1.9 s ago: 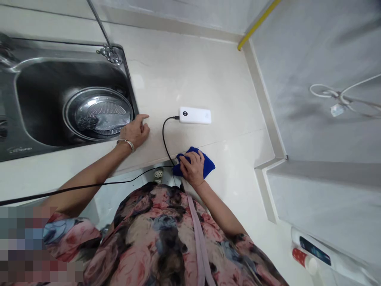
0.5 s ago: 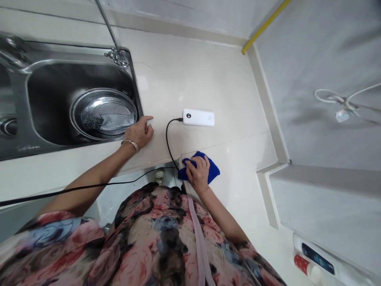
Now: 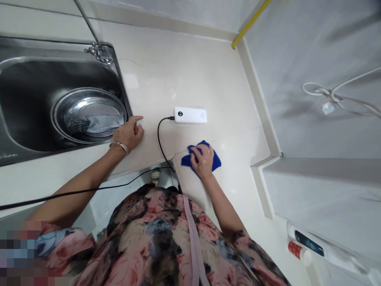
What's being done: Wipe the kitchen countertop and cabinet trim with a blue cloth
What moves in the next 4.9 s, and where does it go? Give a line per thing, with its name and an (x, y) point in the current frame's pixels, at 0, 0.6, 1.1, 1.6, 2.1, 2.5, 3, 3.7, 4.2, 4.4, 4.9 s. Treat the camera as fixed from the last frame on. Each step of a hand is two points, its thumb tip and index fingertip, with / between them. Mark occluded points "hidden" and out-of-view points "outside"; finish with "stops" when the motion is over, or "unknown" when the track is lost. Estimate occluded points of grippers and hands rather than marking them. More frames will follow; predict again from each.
blue cleaning cloth: (202, 157) (202, 160) (204, 162) (208, 159) (191, 146) (208, 144) (220, 154) (224, 150) (222, 152) (211, 157) (228, 149)
right hand: (194, 154)/(192, 149) (192, 157)/(190, 153) (196, 158)/(193, 154) (199, 155)/(196, 152) (182, 144)/(179, 138) (199, 138)/(197, 133) (212, 150)/(211, 144) (217, 144)/(217, 139) (215, 145)/(214, 140) (202, 153)/(202, 146) (224, 141)/(225, 136)

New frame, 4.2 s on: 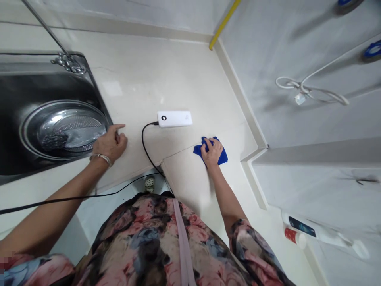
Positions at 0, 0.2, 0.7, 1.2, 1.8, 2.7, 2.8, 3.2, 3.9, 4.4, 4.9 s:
blue cleaning cloth: (211, 151) (200, 158) (217, 148) (216, 151) (222, 143) (210, 152) (215, 149) (219, 140) (226, 133) (208, 144) (233, 146)
left hand: (124, 135)/(122, 127) (124, 135)/(122, 127) (124, 135)/(121, 127) (122, 137)/(124, 132) (126, 140)/(127, 135) (126, 139)/(129, 135) (126, 139)/(128, 136) (126, 139)/(127, 136) stops
right hand: (203, 145)/(202, 140) (192, 155)/(190, 148) (212, 140)/(213, 135) (210, 145)/(209, 141) (220, 135)/(220, 132) (202, 153)/(213, 144) (208, 149)/(217, 139) (213, 142)/(217, 131) (220, 131)/(224, 125) (201, 146)/(201, 136) (227, 144)/(230, 136)

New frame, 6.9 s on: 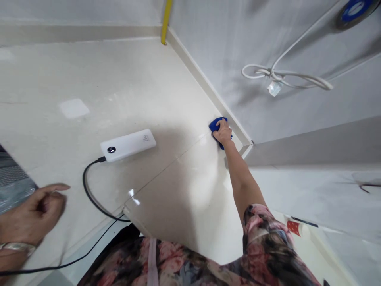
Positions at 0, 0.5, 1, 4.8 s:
blue cleaning cloth: (220, 130) (214, 141) (220, 130) (215, 193)
right hand: (216, 133)/(215, 126) (209, 149)/(209, 141) (214, 134)/(214, 128) (206, 196)/(215, 179)

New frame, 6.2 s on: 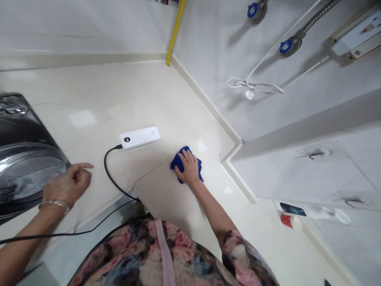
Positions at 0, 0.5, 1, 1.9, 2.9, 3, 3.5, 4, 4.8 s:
blue cleaning cloth: (186, 164) (190, 167) (187, 155) (176, 167) (151, 169) (148, 168) (189, 189) (184, 147) (180, 150)
right hand: (176, 168)/(178, 155) (181, 167)/(184, 156) (178, 154)/(181, 145) (166, 169)/(169, 158) (138, 171)/(139, 158) (134, 171)/(134, 159) (182, 196)/(178, 184) (176, 143)/(180, 136) (174, 153)/(169, 141)

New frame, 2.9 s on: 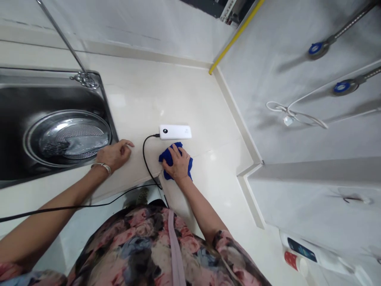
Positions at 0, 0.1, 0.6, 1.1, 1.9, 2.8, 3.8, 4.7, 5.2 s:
blue cleaning cloth: (176, 160) (173, 160) (205, 190) (207, 149) (204, 151) (203, 137) (207, 139) (195, 121) (206, 127)
right hand: (164, 159)/(168, 148) (162, 159)/(164, 147) (196, 194)/(195, 182) (201, 144)/(206, 138) (197, 152)/(196, 141) (199, 138)/(195, 130) (202, 135)/(203, 128) (189, 128)/(185, 117) (200, 127)/(203, 118)

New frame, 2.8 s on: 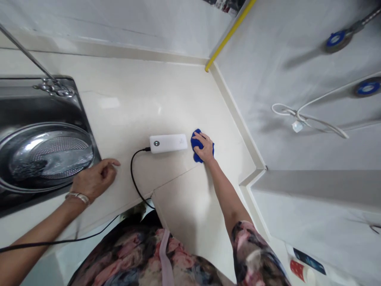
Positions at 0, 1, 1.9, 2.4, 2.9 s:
blue cleaning cloth: (202, 145) (206, 147) (191, 128) (205, 133) (196, 168)
right hand: (196, 147)/(192, 138) (200, 143)/(201, 134) (186, 136)/(180, 124) (198, 133)/(201, 123) (186, 170)/(191, 155)

